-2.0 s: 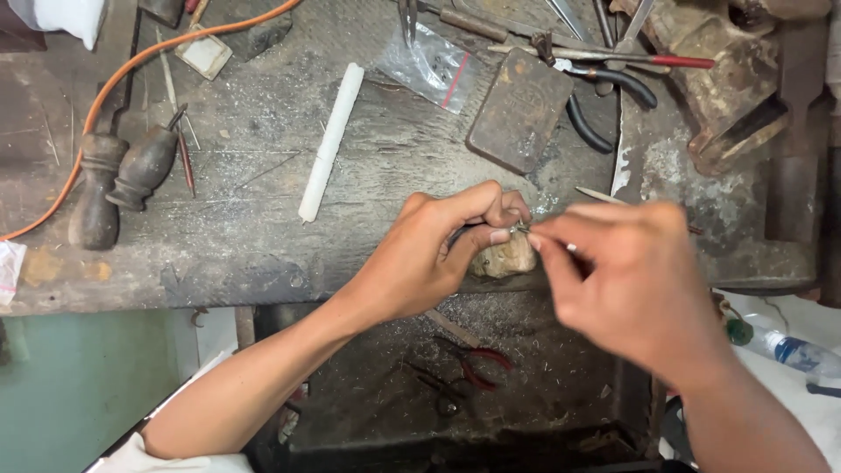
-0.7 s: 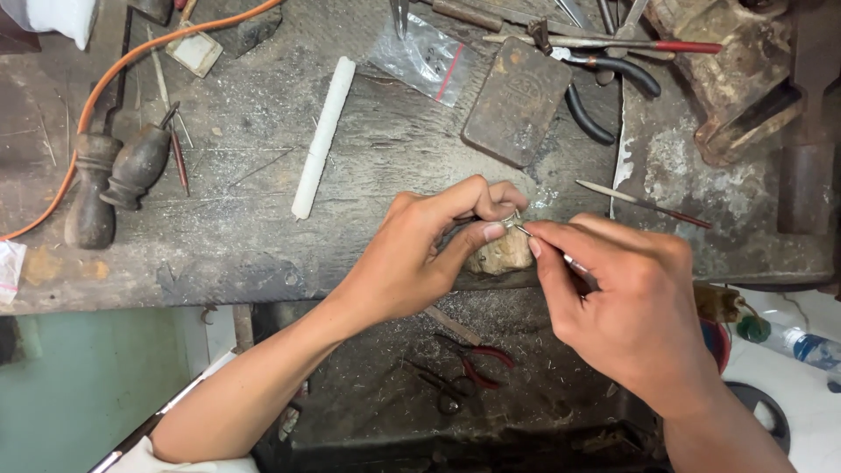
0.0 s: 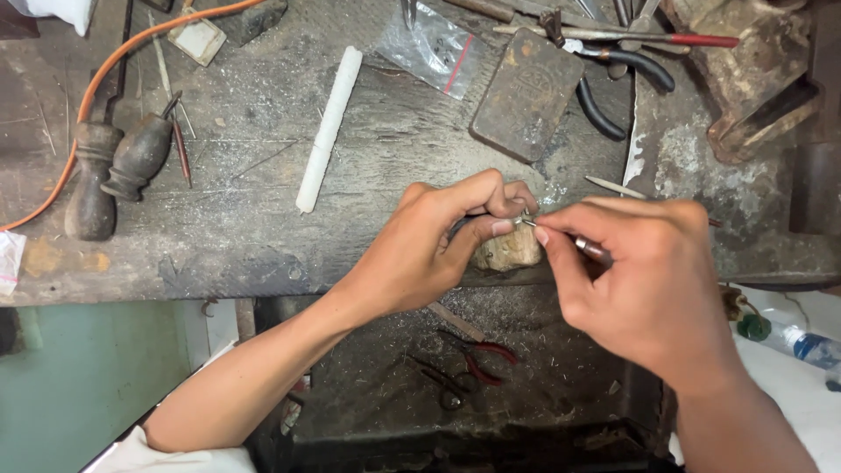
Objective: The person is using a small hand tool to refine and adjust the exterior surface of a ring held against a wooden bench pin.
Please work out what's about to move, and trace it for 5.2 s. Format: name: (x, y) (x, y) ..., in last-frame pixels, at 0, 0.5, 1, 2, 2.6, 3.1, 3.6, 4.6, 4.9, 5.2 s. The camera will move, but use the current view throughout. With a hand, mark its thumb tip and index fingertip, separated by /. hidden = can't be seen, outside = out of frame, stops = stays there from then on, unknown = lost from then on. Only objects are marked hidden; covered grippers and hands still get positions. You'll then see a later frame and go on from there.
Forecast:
right hand: (548, 228)/(536, 231) (545, 225)/(529, 227) (549, 221)/(524, 219) (550, 240)/(535, 243) (546, 236)/(534, 219) stops

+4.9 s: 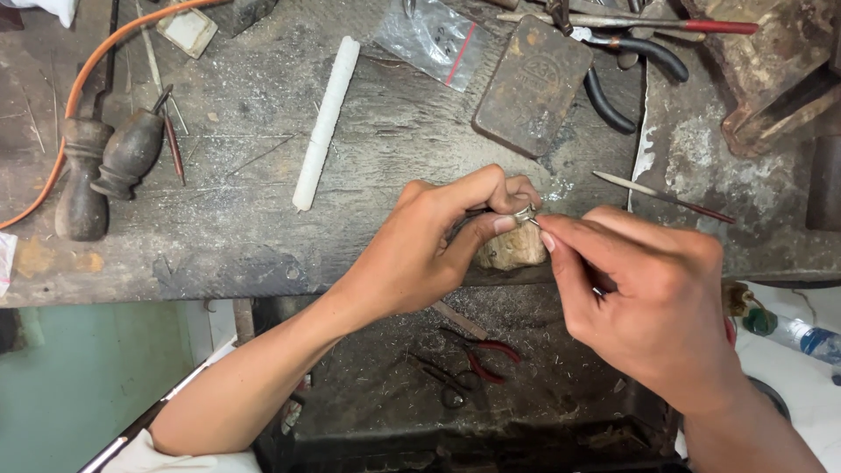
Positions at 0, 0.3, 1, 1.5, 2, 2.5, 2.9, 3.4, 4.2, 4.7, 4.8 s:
slim metal hand tool: (581, 252) (581, 253) (580, 253) (579, 250) (580, 245) (585, 233) (575, 254) (579, 252) (584, 243) (579, 254) (580, 254)
right hand: (551, 229)/(537, 220) (551, 227)/(540, 219) (551, 229)/(536, 224) (549, 237)/(540, 234) (554, 228)/(535, 238) (554, 221)/(535, 230) (549, 233)/(563, 265) (551, 236)/(543, 249) (554, 232)/(540, 231) (553, 234)/(539, 223) (551, 234)/(537, 223)

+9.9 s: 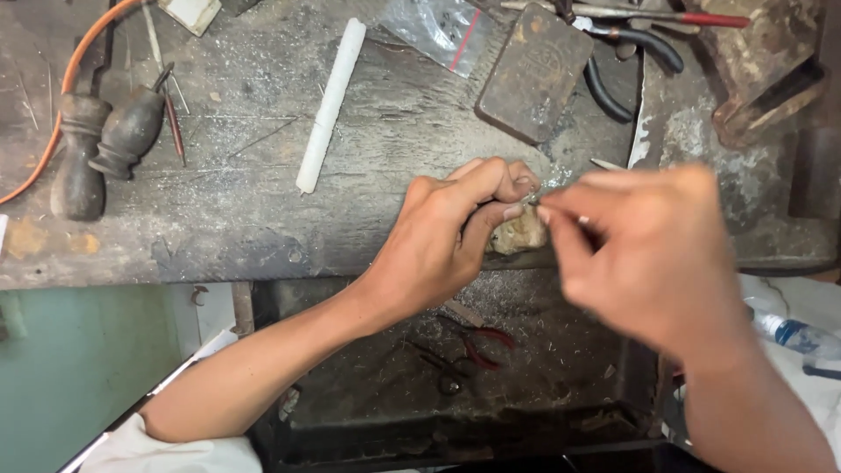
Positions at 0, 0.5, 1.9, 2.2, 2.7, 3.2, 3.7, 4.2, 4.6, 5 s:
slim metal hand tool: (582, 219) (584, 221) (578, 235) (576, 235) (572, 237) (577, 231) (579, 240) (577, 238) (573, 241) (580, 224)
right hand: (555, 206)/(534, 212) (551, 209)/(542, 212) (549, 217)/(541, 223) (550, 213)/(549, 226) (558, 223)/(541, 226) (551, 217)/(542, 227) (551, 214)/(536, 211) stops

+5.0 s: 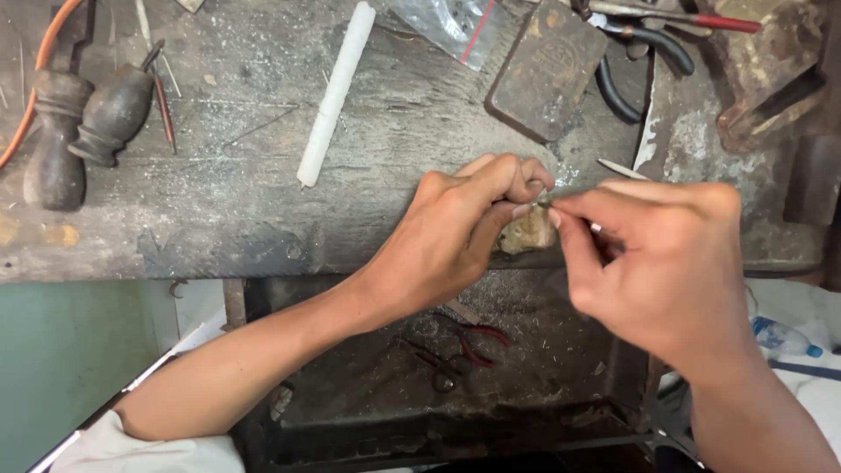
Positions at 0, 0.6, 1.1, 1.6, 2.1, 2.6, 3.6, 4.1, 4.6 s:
slim metal hand tool: (594, 226) (584, 243) (582, 241) (592, 236) (592, 246) (589, 244) (596, 225) (598, 223) (589, 238)
left hand: (509, 208)/(519, 214) (509, 209)/(516, 213) (509, 207)/(516, 217) (519, 209)/(518, 217) (521, 208)/(515, 214) (511, 206)/(515, 211) (516, 205)/(535, 220) (509, 208)/(532, 211) (508, 203)/(529, 215)
right hand: (561, 209)/(551, 215) (568, 217)/(558, 231) (564, 224)/(553, 222) (562, 213)/(549, 216) (568, 218)/(554, 209) (565, 214)/(551, 209) (564, 208)/(554, 211) (566, 206)/(551, 207) (563, 216)/(560, 238)

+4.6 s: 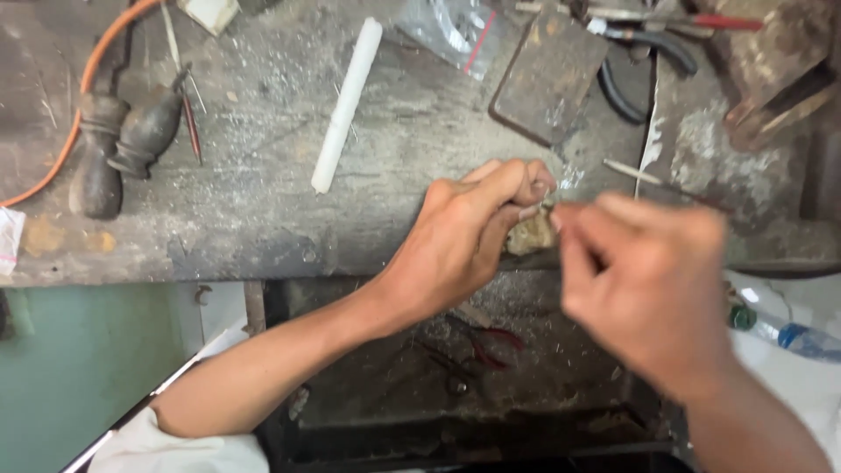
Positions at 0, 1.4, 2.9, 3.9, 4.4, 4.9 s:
slim metal hand tool: (593, 239) (601, 243) (594, 242) (602, 225) (600, 226) (606, 221)
left hand: (511, 207)/(530, 217) (528, 203)/(523, 205) (525, 206)/(514, 209) (511, 213)/(522, 216) (515, 209)/(522, 215) (521, 205)/(520, 210)
right hand: (567, 218)/(564, 239) (573, 215)/(564, 207) (569, 211)/(555, 209) (573, 208)/(559, 217) (564, 210)/(554, 219) (572, 202)/(561, 208)

